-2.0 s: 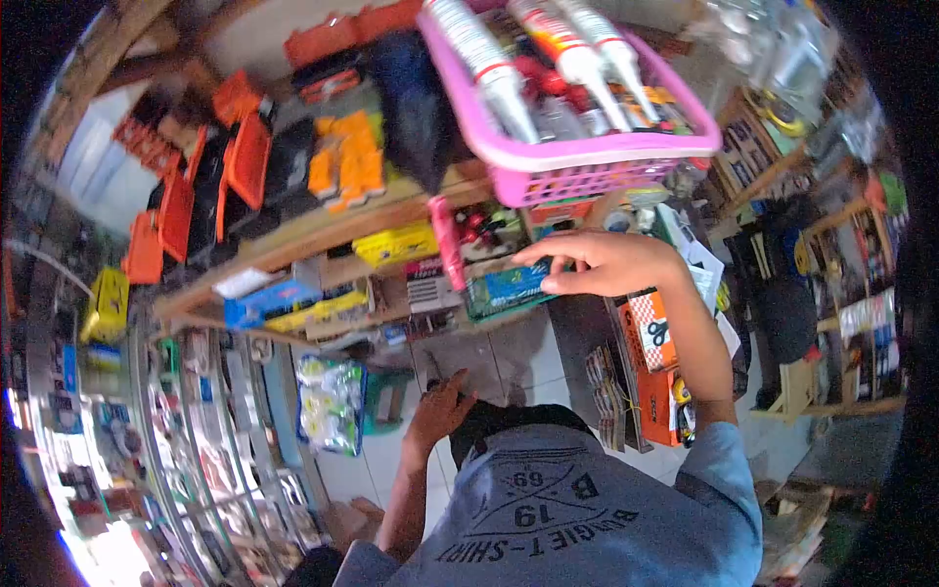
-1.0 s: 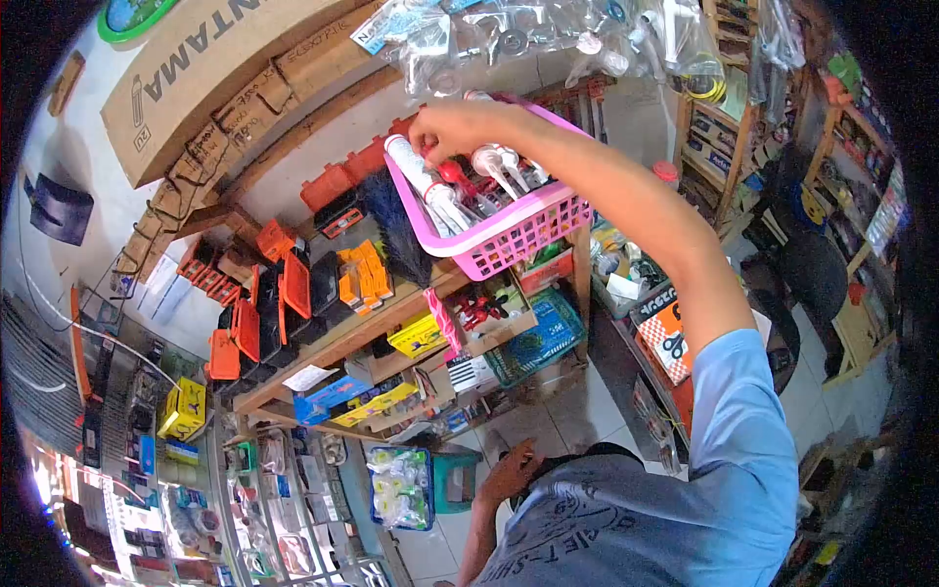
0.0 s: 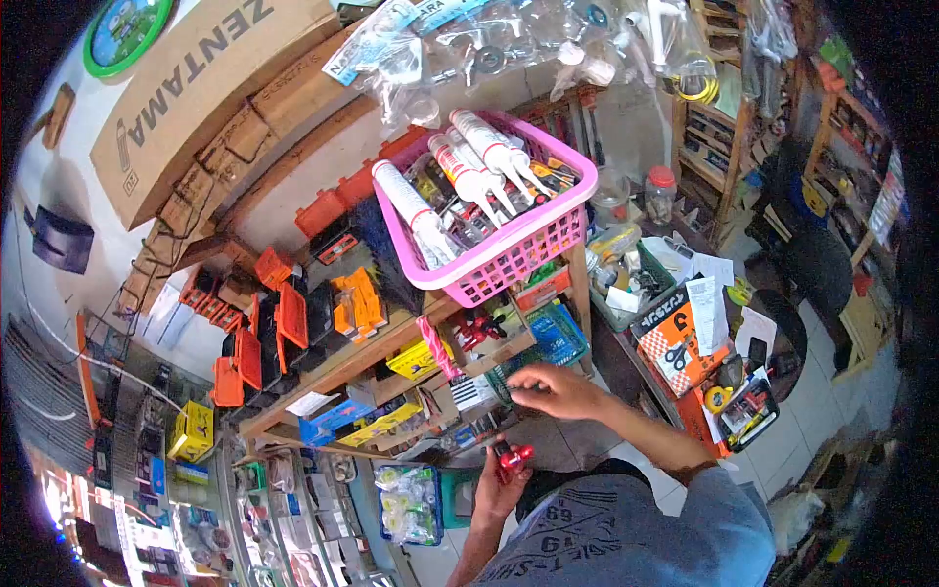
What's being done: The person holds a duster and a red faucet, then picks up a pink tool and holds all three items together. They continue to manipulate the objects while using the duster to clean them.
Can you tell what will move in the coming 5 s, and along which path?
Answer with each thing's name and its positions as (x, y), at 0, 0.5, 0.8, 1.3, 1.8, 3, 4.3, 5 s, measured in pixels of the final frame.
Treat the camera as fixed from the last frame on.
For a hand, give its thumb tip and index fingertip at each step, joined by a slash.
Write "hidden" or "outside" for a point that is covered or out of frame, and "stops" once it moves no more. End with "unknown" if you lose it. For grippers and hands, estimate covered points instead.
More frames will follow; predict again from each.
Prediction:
dark feather duster with pink handle: (392, 267) (394, 271) (394, 285) (517, 414) (557, 400) (566, 397) (551, 417) (556, 407)
red faucet: (512, 458) (486, 466) (473, 469) (472, 418) hidden (511, 398) (516, 364) (513, 384)
left hand: (485, 449)/(501, 438) (444, 473)/(470, 453) (427, 482)/(455, 457) (437, 409)/(465, 391) (489, 371)/(513, 352) (462, 374)/(504, 345) (469, 371)/(495, 349) (463, 373)/(504, 346)
right hand: (516, 399)/(511, 384) (429, 329)/(419, 338) (477, 389)/(477, 392) (592, 468)/(591, 468) (617, 465)/(611, 442) (631, 462)/(624, 447) (632, 452)/(625, 439) (634, 450)/(628, 435)

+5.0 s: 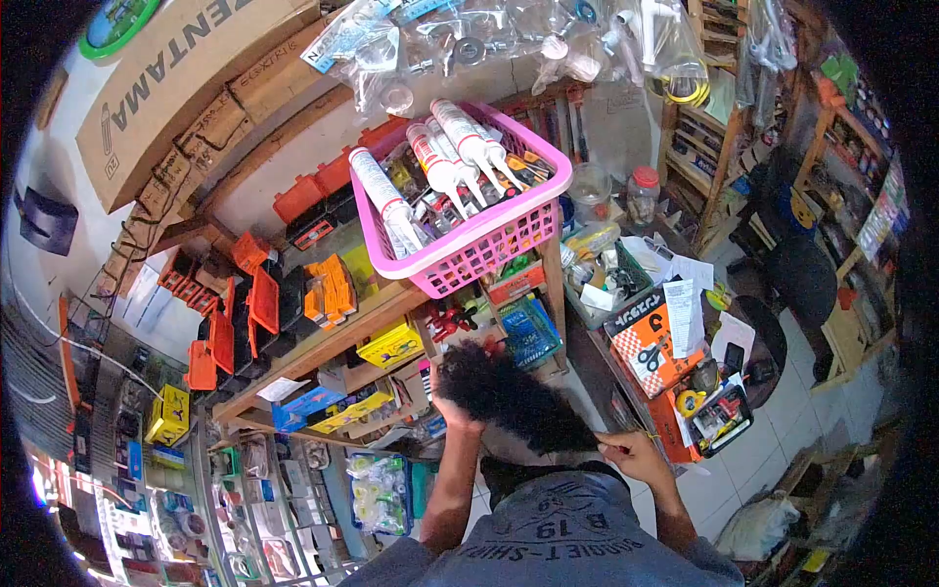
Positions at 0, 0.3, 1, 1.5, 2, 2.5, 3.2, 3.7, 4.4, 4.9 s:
dark feather duster with pink handle: (521, 402) (536, 384) (529, 396) (531, 385) (515, 403) (511, 430) (512, 431) (516, 425) (512, 426) (509, 412)
red faucet: (479, 377) (477, 386) (469, 394) (467, 385) (468, 379) (468, 372) (475, 374) (473, 374) hidden hidden
left hand: (428, 364)/(469, 339) (431, 360)/(475, 334) (426, 370)/(466, 347) (421, 369)/(459, 346) (425, 375)/(454, 348) (420, 376)/(458, 353) (425, 377)/(460, 354) (437, 390)/(453, 370) (416, 386)/(448, 368) (447, 390)/(461, 377)

